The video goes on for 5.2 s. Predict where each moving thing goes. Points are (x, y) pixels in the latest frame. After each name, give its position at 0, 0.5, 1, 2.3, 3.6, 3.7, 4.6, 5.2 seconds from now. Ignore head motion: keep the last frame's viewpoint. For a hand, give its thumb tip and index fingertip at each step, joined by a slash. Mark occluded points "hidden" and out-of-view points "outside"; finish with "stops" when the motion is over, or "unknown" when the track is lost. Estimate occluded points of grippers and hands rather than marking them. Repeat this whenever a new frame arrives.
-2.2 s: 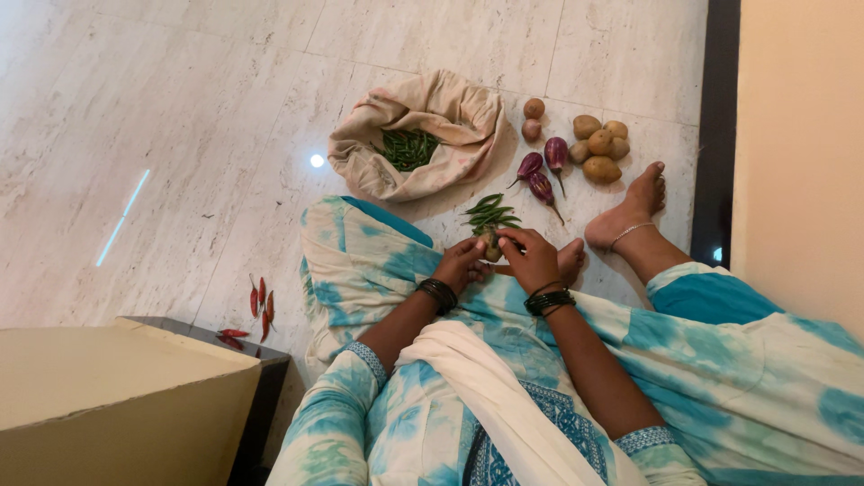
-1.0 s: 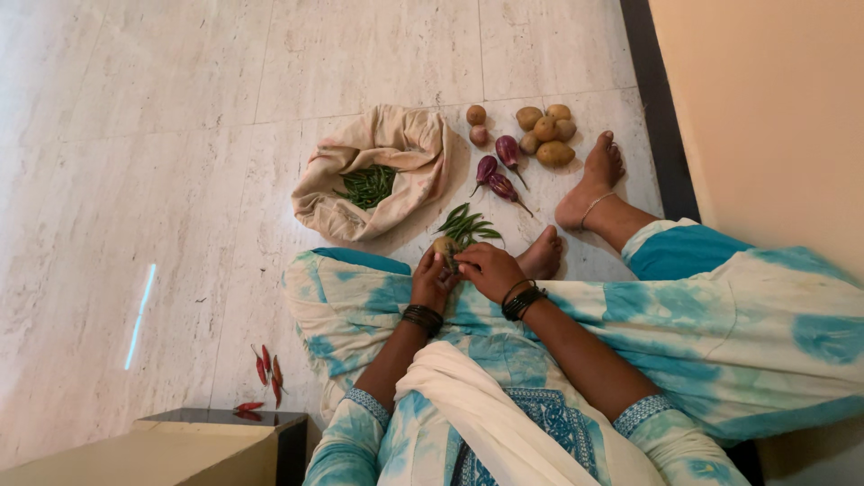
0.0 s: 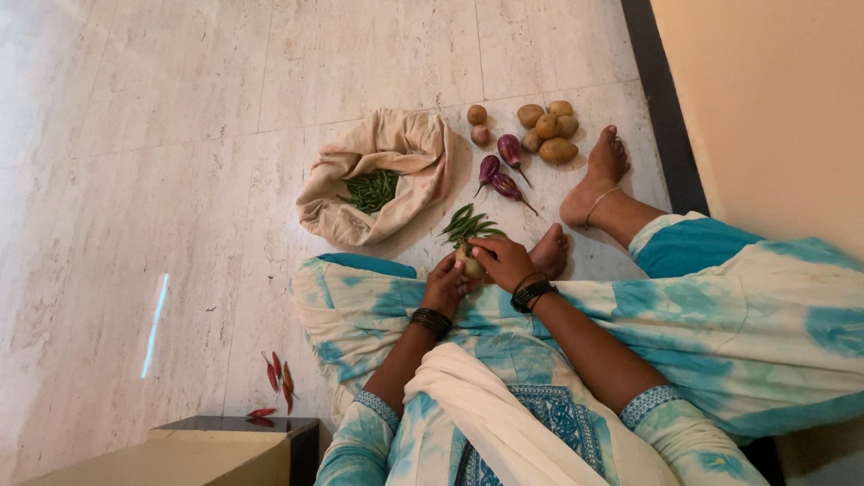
yellow-brown potato: (468, 263) (469, 266) (450, 256) (443, 254) (451, 255) (451, 255) (453, 254) (462, 258)
small dark peeler: (466, 247) (464, 250) (456, 260) (451, 266) (463, 266) (462, 267) (460, 263) (470, 256)
left hand: (459, 263)/(466, 251) (458, 261)/(468, 254) (445, 256)/(452, 250) (440, 254)/(445, 245) (439, 254)/(450, 248) (440, 255)/(450, 248) (442, 256)/(454, 248) (452, 257)/(456, 246)
right hand: (474, 252)/(470, 240) (472, 253)/(468, 243) (466, 260)/(459, 250) (464, 270)/(457, 260) (471, 267)/(465, 259) (470, 271)/(465, 264) (471, 266)/(465, 258) (476, 255)/(471, 243)

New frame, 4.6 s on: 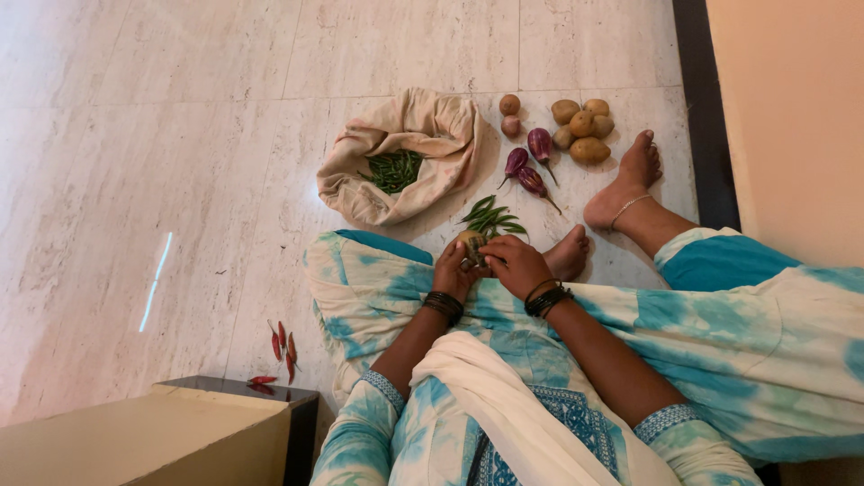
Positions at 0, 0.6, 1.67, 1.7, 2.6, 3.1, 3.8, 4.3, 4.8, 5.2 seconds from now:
yellow-brown potato: (470, 243) (478, 249) (477, 249) (481, 249) (488, 253) (472, 243) (472, 241) (489, 258) (478, 250) (482, 251)
left hand: (458, 243)/(471, 237) (469, 246)/(473, 235) (470, 245)/(479, 238) (472, 245)/(482, 239) (477, 247)/(487, 239) (466, 246)/(470, 230) (462, 244)/(469, 231) (482, 254)/(490, 245) (473, 248)/(482, 241) (474, 249)/(477, 241)
right hand: (488, 257)/(483, 248) (494, 247)/(490, 234) (493, 249)/(490, 240) (494, 247)/(491, 238) (496, 246)/(494, 237) (488, 260)/(485, 252) (489, 255)/(485, 244) (495, 246)/(492, 233) (492, 251)/(490, 240) (492, 249)/(489, 233)

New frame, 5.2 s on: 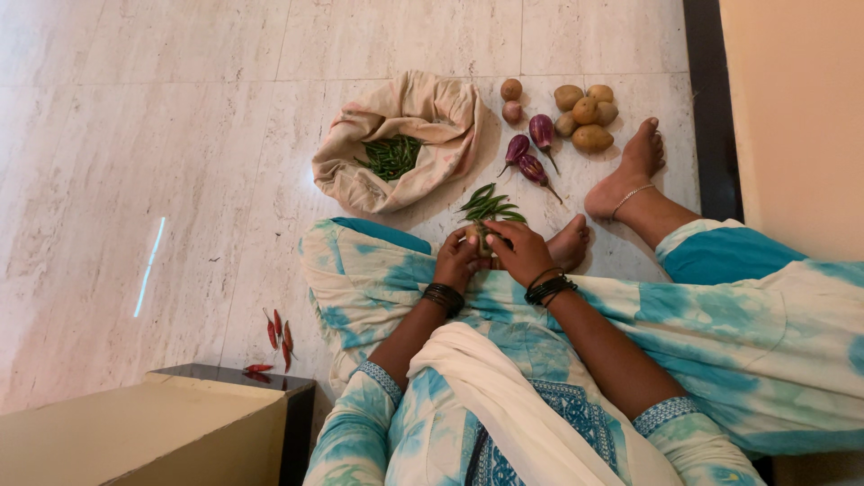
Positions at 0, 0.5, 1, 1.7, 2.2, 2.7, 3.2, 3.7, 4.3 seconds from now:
small dark peeler: (483, 236) (488, 234) (475, 244) (480, 237) (496, 222) (497, 222) (501, 225) (496, 239) (504, 227)
left hand: (472, 237)/(474, 228) (476, 237)/(491, 238) (462, 233)/(473, 229) (461, 231)/(470, 224) (470, 234)/(481, 229) (471, 233)/(481, 228) (467, 232)/(478, 228) (461, 232)/(471, 224) (479, 240)/(485, 226)
right hand: (489, 238)/(487, 221) (494, 235)/(491, 224) (484, 248)/(481, 237) (488, 244)/(484, 225) (505, 228)/(502, 212) (508, 227)/(503, 207) (500, 229)/(502, 216) (490, 242)/(486, 229) (501, 231)/(501, 216)

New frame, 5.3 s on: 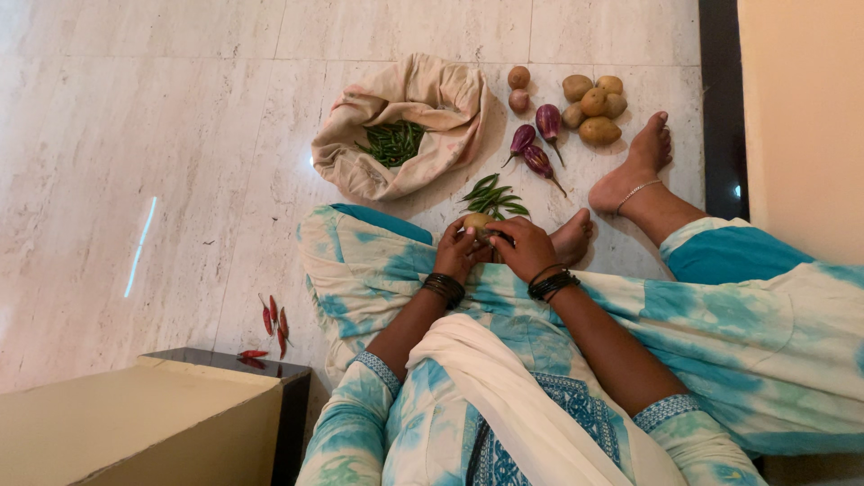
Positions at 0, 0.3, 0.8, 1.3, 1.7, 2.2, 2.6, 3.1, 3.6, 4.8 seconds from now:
yellow-brown potato: (477, 225) (493, 241) (478, 225) (497, 243) (476, 227) (494, 240) (478, 230) (490, 232) (495, 244) (493, 236)
small dark peeler: (495, 235) (506, 233) (504, 230) (515, 228) (500, 234) (514, 228) (498, 233) (507, 226) stops
left hand: (470, 228)/(471, 217) (490, 241)/(492, 224) (470, 228)/(471, 213) (494, 244)/(497, 224) (466, 225)/(471, 213) (487, 235)/(492, 222) (467, 226)/(478, 221) (483, 236)/(486, 218) stops
right hand: (493, 239)/(490, 226) (498, 233)/(497, 222) (496, 234)/(496, 220) (503, 225)/(508, 218) (493, 236)/(493, 224) (503, 225)/(507, 220) (492, 235)/(488, 222) (504, 229)/(497, 217) (503, 231)/(491, 221) (506, 229)/(500, 218)

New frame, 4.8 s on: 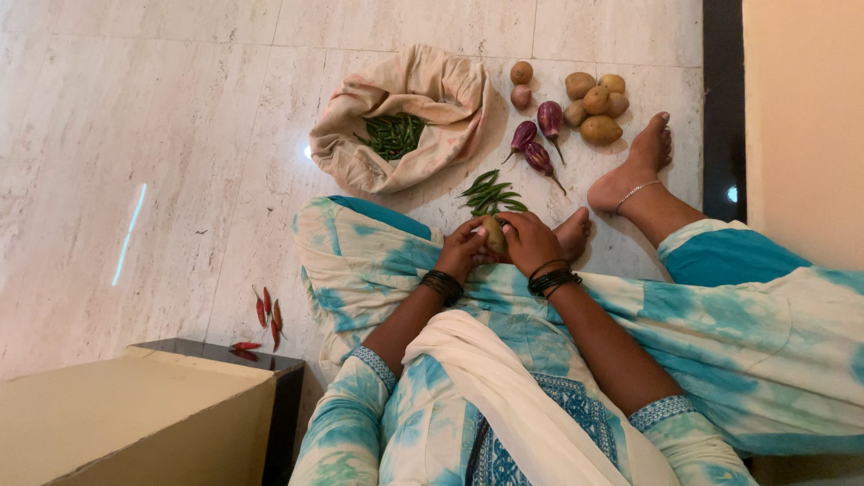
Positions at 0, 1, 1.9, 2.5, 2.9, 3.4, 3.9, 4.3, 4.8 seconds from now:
right hand: (506, 227)/(500, 215) (506, 220)/(508, 209) (502, 220)/(506, 210) (489, 232)/(490, 216) (495, 227)/(498, 216) (493, 230)/(492, 214) (506, 220)/(507, 212) (494, 230)/(492, 214) (503, 219)/(507, 211)

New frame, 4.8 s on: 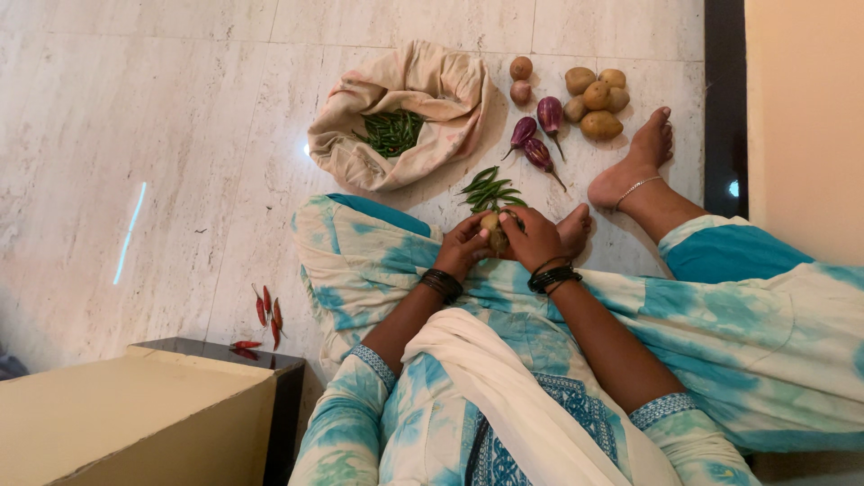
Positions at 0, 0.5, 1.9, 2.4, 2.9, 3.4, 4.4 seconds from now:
yellow-brown potato: (493, 231) (478, 220) (487, 220) (477, 215) stops
small dark peeler: (510, 216) (496, 229) (510, 214) hidden hidden hidden (489, 203)
left hand: (486, 231)/(490, 213) (472, 221)/(479, 208) (480, 228)/(477, 208) (462, 217)/(466, 202) stops
right hand: (502, 216)/(506, 208) (490, 233)/(486, 216) (500, 215)/(505, 204) (588, 185)/(589, 193) (571, 200)/(586, 214) (576, 197)/(590, 212) (486, 206)/(484, 190)

